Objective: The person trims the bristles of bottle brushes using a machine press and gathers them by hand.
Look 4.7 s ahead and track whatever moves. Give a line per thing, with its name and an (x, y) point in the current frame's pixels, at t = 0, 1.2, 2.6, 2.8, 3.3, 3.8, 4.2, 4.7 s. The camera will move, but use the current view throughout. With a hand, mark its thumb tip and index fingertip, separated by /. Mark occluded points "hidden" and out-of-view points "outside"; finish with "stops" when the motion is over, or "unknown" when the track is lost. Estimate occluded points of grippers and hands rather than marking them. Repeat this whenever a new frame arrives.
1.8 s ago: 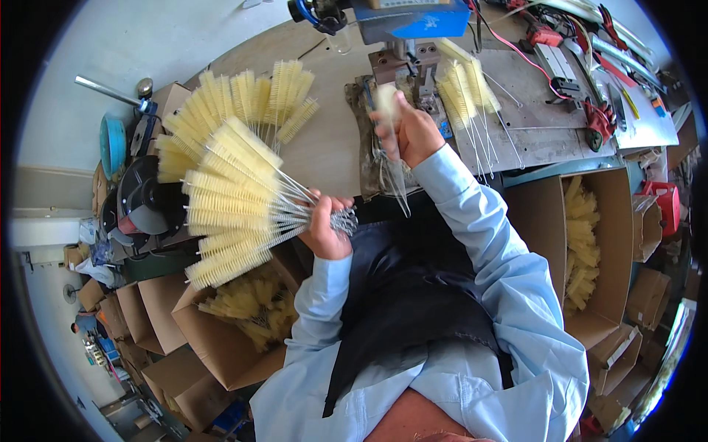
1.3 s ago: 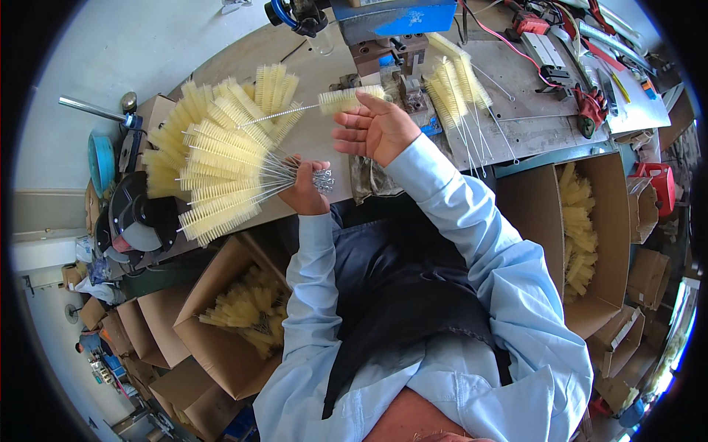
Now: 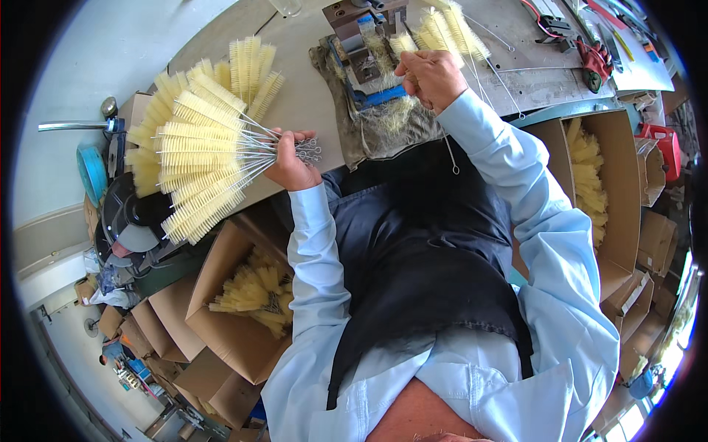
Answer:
bunch of yellow bottle brushes: (210, 152) (228, 136) (242, 181) (233, 161) (227, 133) stops
yellow bottle brush: (420, 83) (465, 21) hidden hidden hidden hidden hidden hidden
yellow bottle brush: hidden hidden (389, 98) (384, 95) (327, 74) (407, 90) (415, 83) (412, 81)
left hand: (290, 136)/(277, 131) (301, 114)/(292, 110) (314, 168)/(316, 169) (308, 148)/(309, 151) (298, 117)/(299, 121) (293, 119)/(292, 124) (293, 118)/(289, 116) (289, 118)/(285, 114)
right hand: (406, 53)/(401, 74) (471, 21)/(468, 12) (387, 91)/(375, 113) (383, 76)/(368, 104) (353, 39)/(333, 61) (404, 59)/(386, 81) (410, 48)/(401, 65) (411, 47)/(403, 62)

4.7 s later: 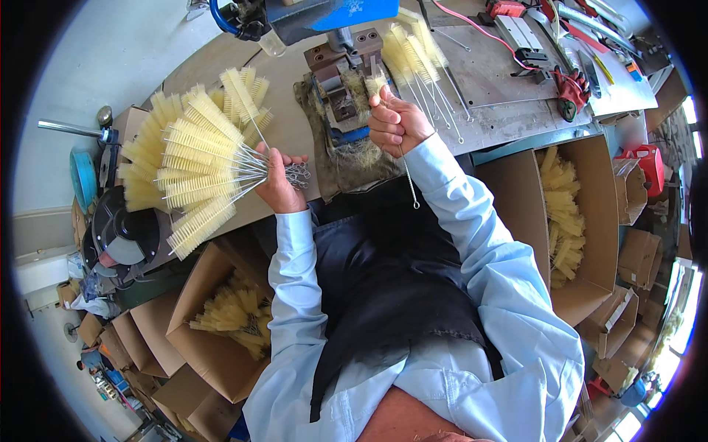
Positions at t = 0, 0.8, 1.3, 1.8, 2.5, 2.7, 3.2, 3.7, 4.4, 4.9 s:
bunch of yellow bottle brushes: (212, 157) (235, 186) (307, 170) (236, 198) (221, 154) (220, 150) (216, 152) (215, 152) (221, 145) (222, 143)
yellow bottle brush: hidden hidden hidden (362, 142) (361, 105) (341, 124) (388, 126) (392, 129) (407, 119) (400, 121)
yellow bottle brush: hidden hidden hidden (265, 272) (260, 220) (260, 218) (247, 220) (240, 221) (249, 208) (254, 205)
left hand: (273, 150)/(270, 146) (307, 181)/(315, 176) (368, 201)/(366, 192) (302, 204)/(304, 199) (287, 151)/(280, 149) (288, 151)/(280, 150) (283, 152)/(278, 151) (282, 152)/(278, 152) (282, 150)/(271, 144) (284, 152)/(271, 143)
right hand: (388, 86)/(379, 101) (361, 102)/(362, 90) (313, 131)/(301, 125) (356, 122)/(349, 138) (359, 73)/(325, 106) (332, 95)/(320, 113) (384, 99)/(376, 120) (386, 101)/(380, 119) (402, 90)/(397, 112) (388, 98)/(387, 118)

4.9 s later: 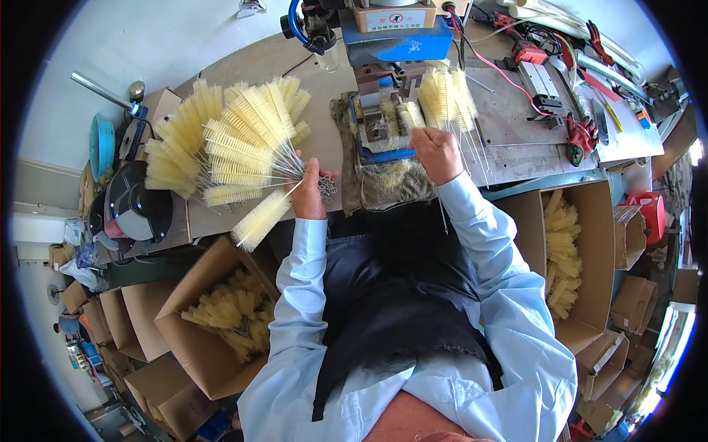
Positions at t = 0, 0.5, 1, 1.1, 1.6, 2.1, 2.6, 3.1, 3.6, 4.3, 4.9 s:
bunch of yellow bottle brushes: (254, 141) (255, 141) (273, 126) (276, 123) (279, 124) (278, 128) (275, 126) (276, 126) (273, 130) (276, 126) (283, 125)
yellow bottle brush: (424, 149) (419, 149) (442, 117) hidden hidden hidden hidden hidden hidden hidden hidden
yellow bottle brush: (275, 207) (276, 208) (318, 160) (341, 148) (411, 120) (390, 154) (374, 125) (387, 148) (417, 151) (419, 145) (441, 140)
left hand: (313, 161)/(301, 151) (314, 161)/(301, 151) (327, 156)/(322, 153) (329, 157)/(314, 146) (330, 163)/(316, 150) (327, 164)/(317, 157) (325, 164)/(308, 152) (324, 165)/(310, 155) (322, 166)/(316, 162) (322, 162)/(314, 160) (311, 166)/(309, 164)
right hand: (416, 126)/(412, 145) (415, 127)/(408, 144) (413, 123)/(425, 98) (346, 171)/(349, 133) (405, 118)/(381, 126) (386, 130)/(374, 150) (384, 101)/(357, 125) (382, 125)/(369, 145) (419, 131)/(408, 149) (422, 125)/(417, 139) (440, 121)/(429, 141)

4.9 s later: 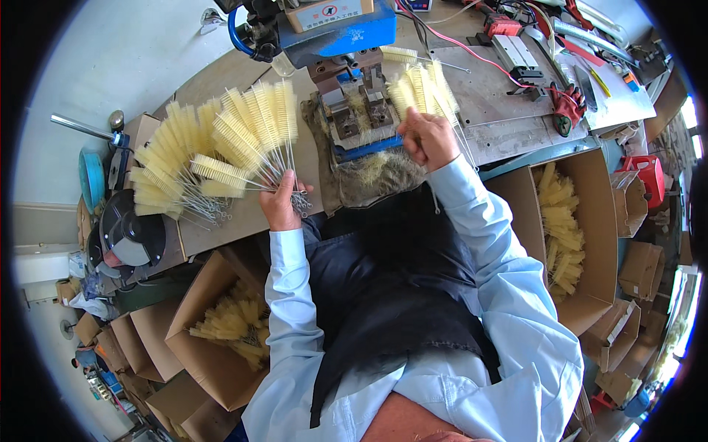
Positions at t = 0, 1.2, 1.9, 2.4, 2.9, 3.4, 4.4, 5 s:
bunch of yellow bottle brushes: (254, 135) (276, 195) (237, 135) (243, 139) (248, 144) (279, 169) (225, 161) (229, 160)
yellow bottle brush: hidden (344, 163) (335, 85) (358, 151) hidden hidden hidden hidden
yellow bottle brush: hidden hidden hidden hidden hidden (324, 154) (317, 94) (364, 171)
left hand: (288, 171)/(286, 170) (341, 239)/(334, 231) (297, 164)/(289, 160) (301, 162)/(292, 158) (298, 169)/(292, 167) (339, 216)/(337, 208) (287, 170)/(283, 168) (284, 168)/(284, 169)
right hand: (413, 108)/(404, 129) (339, 148)/(333, 162) (361, 110)/(344, 129) (353, 95)/(321, 122) (338, 190)/(328, 198) (318, 155)/(321, 158) (357, 99)/(330, 127) (360, 136)/(344, 157)

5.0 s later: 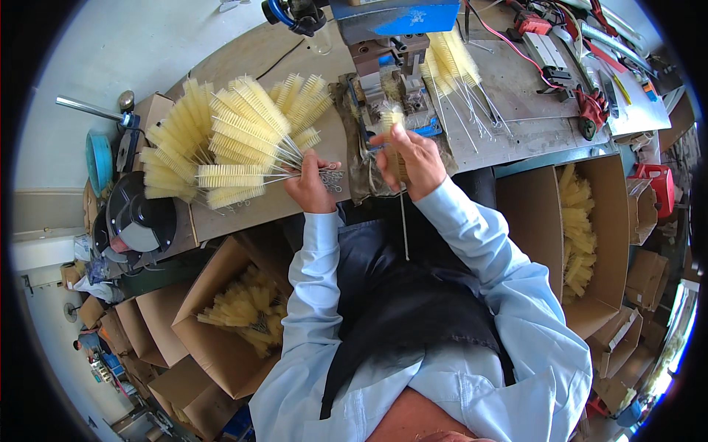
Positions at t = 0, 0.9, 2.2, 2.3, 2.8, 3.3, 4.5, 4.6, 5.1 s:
bunch of yellow bottle brushes: (250, 141) (252, 142) (295, 156) (307, 161) (246, 210) (240, 158) (243, 150) stops
yellow bottle brush: (397, 160) (422, 129) hidden hidden hidden hidden hidden hidden hidden
yellow bottle brush: hidden hidden (355, 132) (366, 145) (391, 143) (356, 82) (423, 131) (423, 128) (431, 128)
left hand: (310, 152)/(309, 153) (302, 150)/(310, 158) (358, 195)/(351, 188) (364, 209)/(360, 203) (317, 217)/(308, 209) (303, 160)/(296, 160) (291, 158)/(295, 159) (289, 159)/(295, 160) (296, 162)/(291, 157)
right hand: (396, 123)/(376, 144) (416, 99)/(407, 108) (350, 134)/(353, 135) (360, 129)/(352, 143) (391, 111)/(373, 130) (392, 83)/(364, 113) (422, 100)/(416, 117) (420, 100)/(414, 118) (429, 99)/(422, 120)

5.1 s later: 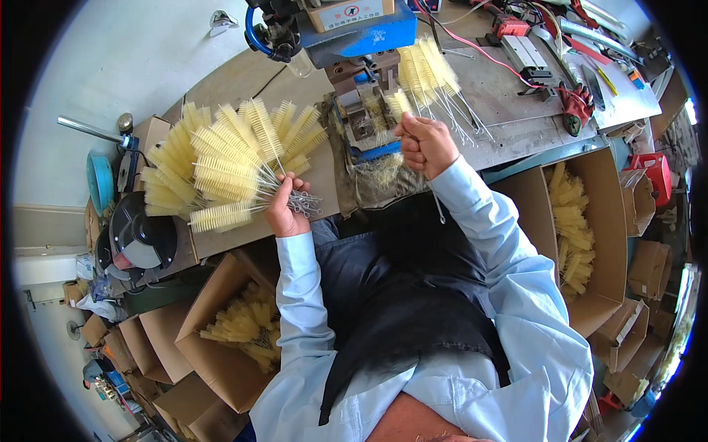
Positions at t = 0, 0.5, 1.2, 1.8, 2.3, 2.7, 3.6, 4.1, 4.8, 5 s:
bunch of yellow bottle brushes: (238, 166) (262, 179) (232, 240) (234, 178) (228, 166) (240, 177) (273, 179) (243, 231) (233, 175) (234, 175)
yellow bottle brush: hidden (320, 151) (368, 151) (350, 145) (401, 146) (405, 140) hidden hidden hidden hidden
yellow bottle brush: hidden hidden hidden hidden hidden hidden hidden (371, 156) (352, 145) (364, 150)
left hand: (286, 179)/(282, 174) (327, 195)/(317, 193) (290, 235)/(292, 230) (290, 179)/(283, 179) (283, 168)/(280, 167) (297, 176)/(292, 173) (329, 198)/(329, 196) (306, 231)/(305, 225) (287, 174)/(283, 172) (284, 175)/(284, 174)
right hand: (409, 111)/(403, 132) (394, 110)/(398, 100) (358, 111)/(345, 132) (342, 114)/(329, 129) (400, 120)/(388, 138) (401, 108)/(392, 125) (361, 140)/(365, 130) (363, 125)/(353, 141) (348, 110)/(334, 128) (355, 124)/(347, 141)

